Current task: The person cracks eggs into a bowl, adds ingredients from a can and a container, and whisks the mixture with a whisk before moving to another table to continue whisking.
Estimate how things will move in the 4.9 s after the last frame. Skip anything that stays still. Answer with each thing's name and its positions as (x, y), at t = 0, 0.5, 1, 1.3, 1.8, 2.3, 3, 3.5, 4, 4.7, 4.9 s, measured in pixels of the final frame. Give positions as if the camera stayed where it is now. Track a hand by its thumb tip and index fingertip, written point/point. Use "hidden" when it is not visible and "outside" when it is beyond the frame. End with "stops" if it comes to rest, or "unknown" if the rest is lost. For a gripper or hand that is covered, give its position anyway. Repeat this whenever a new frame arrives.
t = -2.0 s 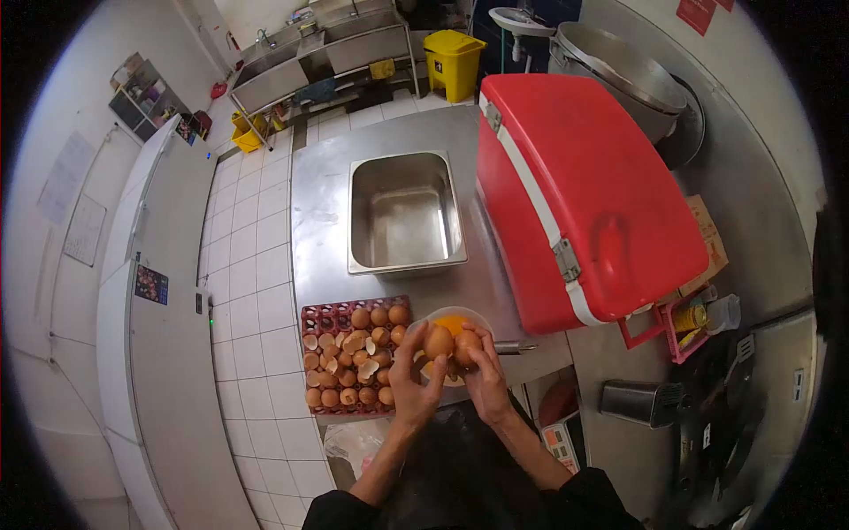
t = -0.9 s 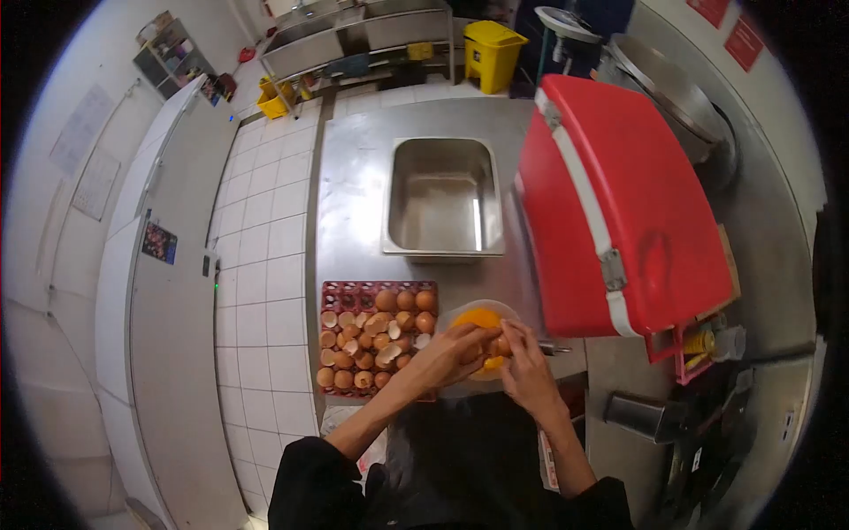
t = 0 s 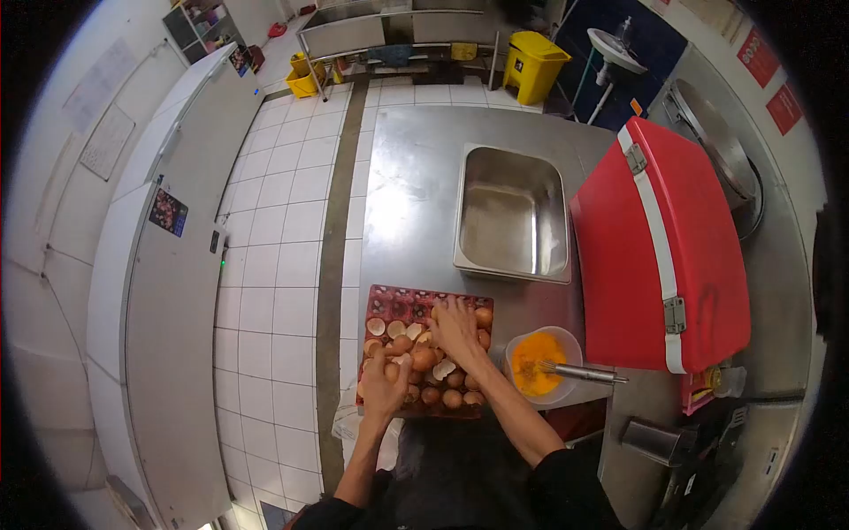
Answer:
brown egg: (394, 371) (419, 350) (540, 364) (533, 369) (533, 379) (490, 378) (405, 363) (406, 342) (533, 366) (547, 379) (545, 373)
brown egg: (443, 314) (443, 314) (545, 369) (547, 375) (554, 377) (515, 370) (443, 313) hidden hidden hidden hidden
brown egg: (463, 315) (463, 315) (463, 315) (463, 315) (463, 315) (463, 315) hidden hidden (548, 366) (571, 378) (568, 376)
left hand: (404, 356)/(393, 344) (430, 351)/(418, 326) (548, 373)/(554, 344) (542, 374)/(547, 341) (542, 386)/(555, 356) (506, 384)/(517, 353) (426, 355)/(413, 330) (409, 340)/(404, 319) (547, 373)/(548, 344) (556, 382)/(575, 358) (551, 379)/(571, 357)
right hand: (435, 317)/(439, 296) (444, 312)/(452, 295) (570, 362)/(550, 346) (569, 368)/(556, 356) (552, 387)/(566, 355) (535, 386)/(535, 348) (458, 322)/(462, 298) (455, 317)/(469, 293) (567, 362)/(547, 344) (566, 388)/(576, 357) (573, 392)/(581, 353)

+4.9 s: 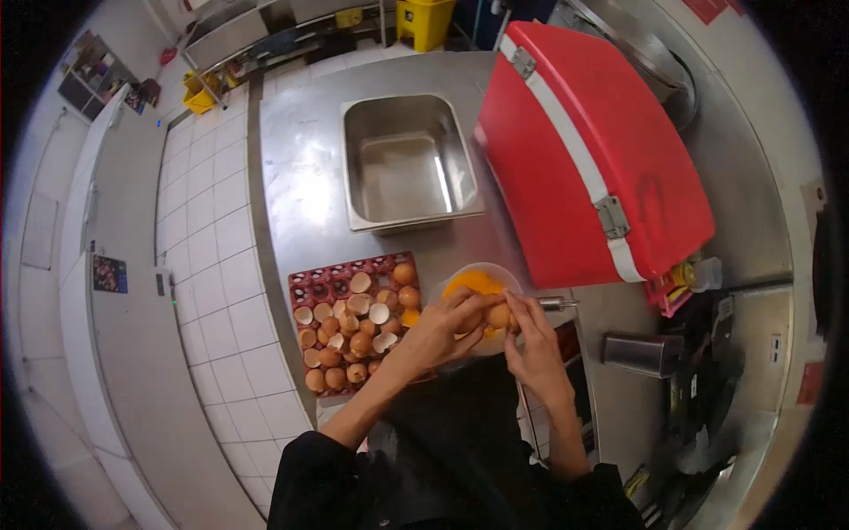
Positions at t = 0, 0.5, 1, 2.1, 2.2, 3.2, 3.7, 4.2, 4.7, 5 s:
brown egg: (471, 319) (345, 347) (352, 350) (444, 306) (458, 303) (489, 306) (487, 306) (339, 304) hidden hidden
brown egg: (500, 315) (363, 326) (362, 318) hidden hidden hidden hidden hidden hidden hidden
brown egg: (403, 273) (403, 273) hidden (477, 299) (482, 301) (512, 321) (513, 326) (433, 333) (451, 326) (452, 350)
left hand: (481, 324)/(495, 294) (366, 340)/(353, 311) (367, 342)/(350, 320) (458, 311)/(431, 273) (473, 313)/(456, 273) (484, 317)/(483, 286) (475, 320)/(481, 287) (346, 305)/(332, 289) (457, 341)/(448, 305) (455, 355)/(446, 322)
right hand: (512, 332)/(507, 286) (381, 334)/(363, 296) (394, 277)/(396, 261) (499, 290)/(473, 279) (505, 291)/(481, 279) (491, 319)/(497, 286) (500, 323)/(499, 287) (403, 339)/(412, 303) (469, 319)/(455, 302) (509, 320)/(488, 304)

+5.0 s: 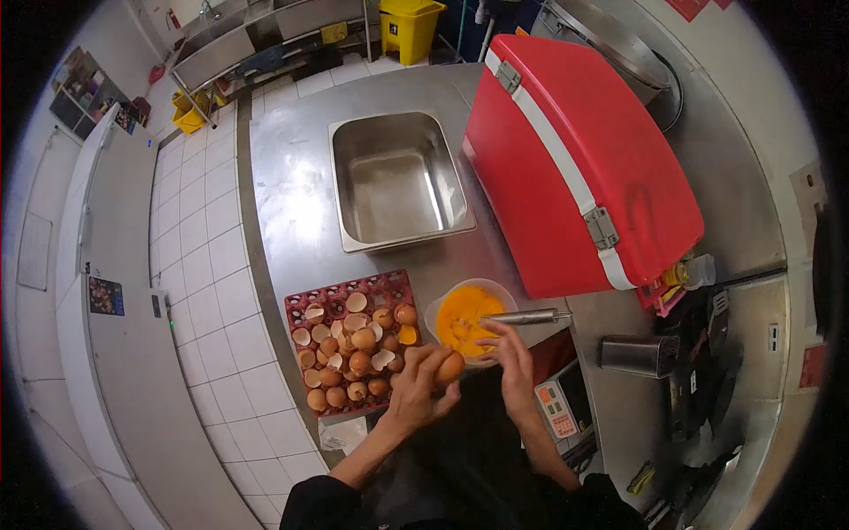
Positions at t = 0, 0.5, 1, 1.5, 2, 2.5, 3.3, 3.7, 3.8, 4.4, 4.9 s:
clear plastic mixing bowl: (474, 319) (474, 319) (474, 319) (474, 319) (474, 319) (473, 322) (591, 419) (651, 450) (657, 450) (671, 426) (683, 400)
brown egg: (450, 367) (474, 331) (476, 323) (478, 323) (364, 334) hidden hidden hidden hidden hidden hidden
steel knife holder with black top: (639, 355) (639, 355) (639, 355) (639, 355) (639, 355) (639, 355) (639, 355) (645, 334) (644, 310) (648, 270) (648, 270)
left hand: (453, 372)/(443, 341) (470, 332)/(473, 316) (476, 331)/(472, 297) (471, 335)/(477, 302) (378, 337)/(362, 311) (376, 327)/(367, 305) (601, 393)/(612, 360) (660, 362)/(662, 326) (661, 333)/(659, 302) (696, 297)/(697, 290) (687, 284)/(688, 278)
right hand: (503, 335)/(482, 320) (487, 350)/(482, 315) (473, 338)/(480, 302) (500, 330)/(488, 301) (441, 363)/(431, 327) (508, 333)/(512, 315) (589, 443)/(586, 434) (634, 471)/(635, 467) (636, 471)/(637, 465) (649, 447)/(648, 445) (657, 423)/(654, 420)

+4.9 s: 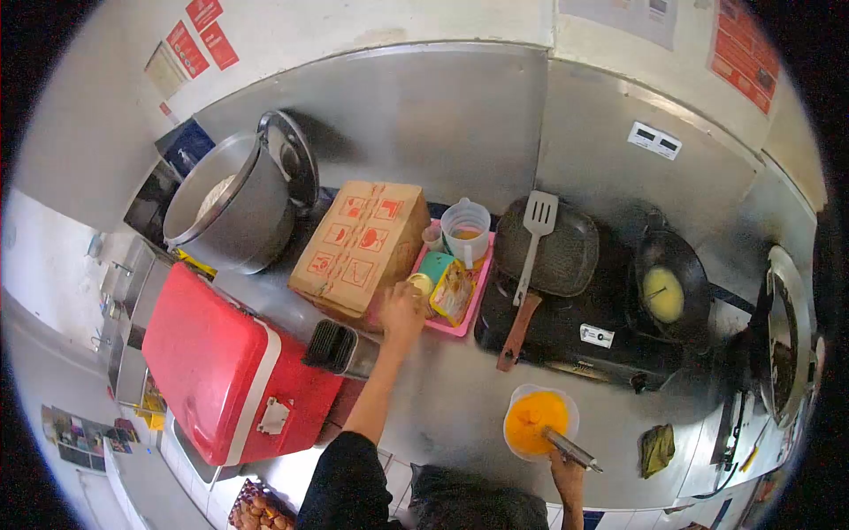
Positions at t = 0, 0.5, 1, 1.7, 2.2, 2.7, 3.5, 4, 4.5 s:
yellow tin can: (419, 291) (420, 292) (421, 293) (417, 296) (426, 373) (484, 489) (524, 461) (545, 444) (568, 435)
small round can lid: (419, 284) (424, 328) (429, 367) stops
small white scoop: hidden hidden hidden hidden hidden hidden hidden (536, 458) (556, 450)
left hand: (421, 295)/(414, 289) (429, 281)/(420, 275) (415, 355)/(411, 350) (410, 279)/(408, 279) (390, 378)/(391, 371) (460, 527)/(465, 510) (503, 484)/(507, 474) (509, 450)/(511, 441) (518, 450)/(512, 442)
right hand: (552, 448)/(556, 439) (552, 447)/(556, 439) (551, 448)/(558, 442) (569, 460)/(574, 456) (435, 437)/(457, 387) (479, 460)/(517, 436) (510, 468)/(525, 444) (525, 460)/(569, 423) (541, 452)/(595, 415)

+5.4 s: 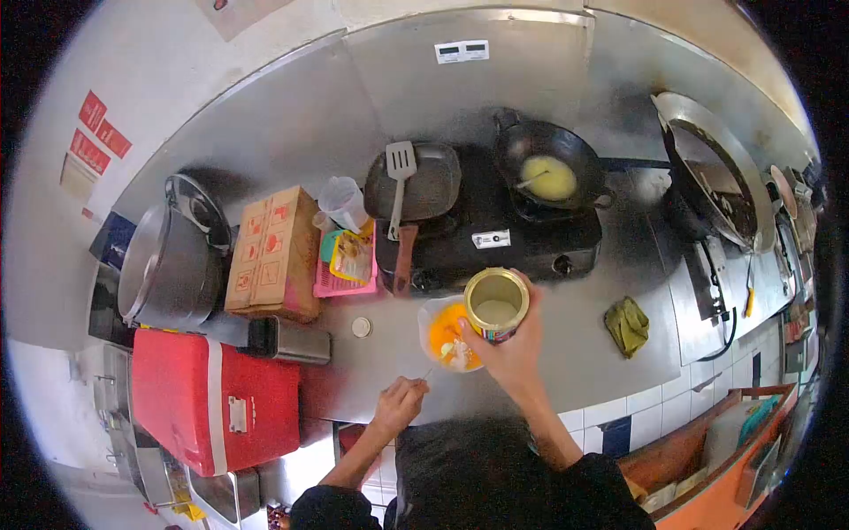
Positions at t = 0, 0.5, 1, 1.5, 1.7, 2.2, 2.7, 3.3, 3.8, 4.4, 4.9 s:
yellow tin can: (496, 303) (426, 316) (327, 311) (322, 287) (316, 295) (308, 288) (314, 285) (319, 267) (313, 270) stops
small white scoop: (362, 320) (324, 312) hidden hidden hidden hidden hidden hidden hidden hidden hidden
small clear seasoning container: (334, 249) (334, 249) (334, 249) (334, 249) (329, 251) (345, 259) (326, 251) (337, 270) (388, 397) (414, 396) (414, 396)
teal plastic lid: (329, 245) (329, 245) (329, 245) (329, 245) (325, 248) (339, 255) (318, 247) (326, 261) (399, 394) (466, 406) (470, 397)
left hand: (420, 387)/(424, 386) (293, 339)/(285, 341) (307, 304)/(281, 278) (300, 276)/(280, 263) (293, 281)/(275, 267) (289, 276)/(272, 266) (298, 270)/(283, 260) (313, 267)/(295, 257) (355, 381)/(355, 375) (401, 403)/(402, 392) (409, 398)/(407, 398)
right hand: (465, 321)/(514, 272) (381, 334)/(416, 285) (307, 320)/(301, 280) (318, 248)/(318, 232) (329, 257)/(326, 232) (347, 258)/(339, 232) (326, 259)/(318, 223) (336, 289)/(332, 237) (412, 413)/(401, 377) (457, 427)/(473, 397) (461, 417)/(478, 387)

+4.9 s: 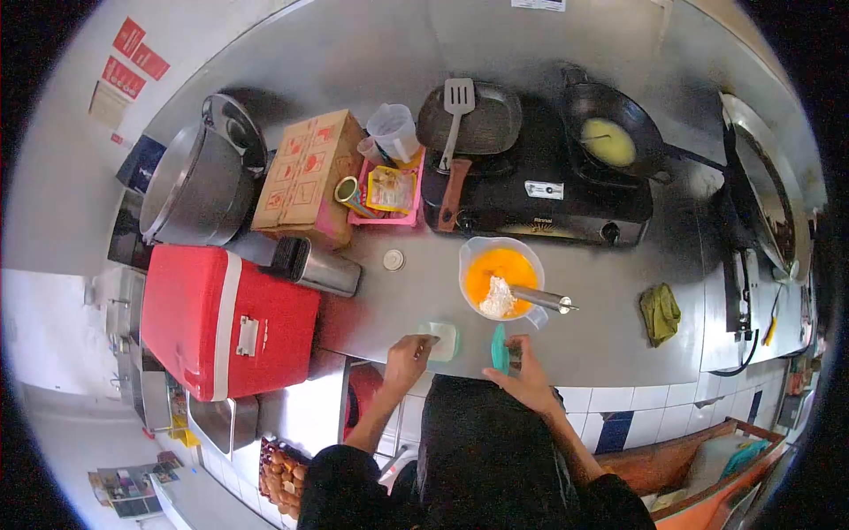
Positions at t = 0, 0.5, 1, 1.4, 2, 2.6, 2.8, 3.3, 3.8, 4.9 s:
clear plastic mixing bowl: (501, 278) (501, 278) (501, 278) (501, 278) (501, 278) (501, 278) (501, 278) (501, 278) (493, 277) outside
metal whisk: (533, 295) (533, 295) (533, 295) (533, 295) (533, 295) (533, 295) (533, 295) (533, 295) (531, 294) outside
small clear seasoning container: (439, 341) (439, 341) (439, 341) (439, 341) (428, 346) (417, 352) (417, 348) (366, 286) (381, 300) hidden
teal plastic lid: (500, 350) (482, 349) (489, 348) (486, 348) (495, 351) (426, 344) (421, 342) (368, 281) (385, 297) hidden
small dark measuring spoon: (423, 347) (417, 344) (418, 348) (413, 350) (478, 296) (406, 357) (406, 357) hidden hidden hidden
left hand: (433, 341)/(432, 341) (420, 338)/(422, 344) (415, 343)/(418, 347) (407, 345)/(414, 345) (476, 299)/(476, 289) (389, 350)/(393, 346) (387, 354)/(396, 351) (367, 323)/(373, 317) (460, 284)/(456, 263) outside
right hand: (487, 370)/(510, 340) (471, 369)/(490, 339) (477, 366)/(497, 340) (475, 366)/(494, 338) (481, 366)/(502, 338) (435, 364)/(429, 328) (433, 358)/(421, 324) (385, 317)/(384, 287) (518, 312)/(530, 304) outside

